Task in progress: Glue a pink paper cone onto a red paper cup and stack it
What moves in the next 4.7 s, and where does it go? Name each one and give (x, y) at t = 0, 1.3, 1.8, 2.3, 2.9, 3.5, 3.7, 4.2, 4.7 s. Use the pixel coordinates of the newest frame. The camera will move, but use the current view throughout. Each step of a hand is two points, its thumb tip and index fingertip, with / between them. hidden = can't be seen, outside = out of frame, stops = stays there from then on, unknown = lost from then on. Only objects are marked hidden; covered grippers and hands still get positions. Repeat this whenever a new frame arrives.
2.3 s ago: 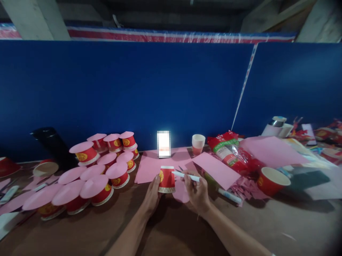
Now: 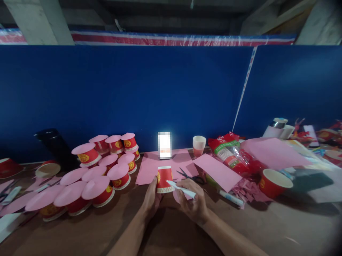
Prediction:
right hand: (181, 190)/(176, 189) (179, 189)/(174, 185) (182, 185)/(179, 182) stops

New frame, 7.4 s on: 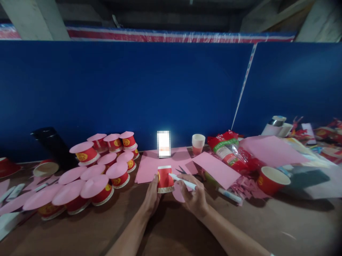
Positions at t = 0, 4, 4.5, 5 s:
right hand: (181, 182)/(177, 179) (182, 185)/(178, 183) (179, 188)/(174, 185) (179, 188)/(174, 185)

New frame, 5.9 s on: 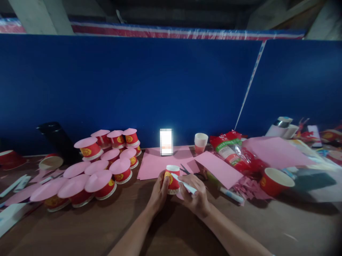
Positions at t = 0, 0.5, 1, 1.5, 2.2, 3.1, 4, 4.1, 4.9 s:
white marker pen: (184, 183) (187, 183) (187, 184) (185, 177) (185, 175) (187, 177) stops
left hand: (169, 176)/(171, 170) (166, 174)/(169, 170) (162, 171)/(167, 170) (161, 173)/(164, 169) (161, 172)/(162, 170) (170, 178)/(167, 169) (173, 180)/(169, 169) stops
right hand: (182, 185)/(178, 181) (185, 184)/(180, 179) (184, 183)/(180, 179) (184, 179)/(179, 171) (185, 177)/(180, 168) (185, 178)/(181, 171) (184, 179)/(181, 175) stops

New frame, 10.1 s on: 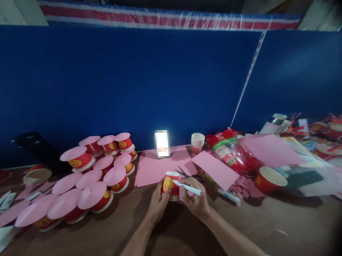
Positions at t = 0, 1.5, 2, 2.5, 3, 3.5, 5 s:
left hand: (170, 188)/(168, 176) (165, 185)/(164, 175) stops

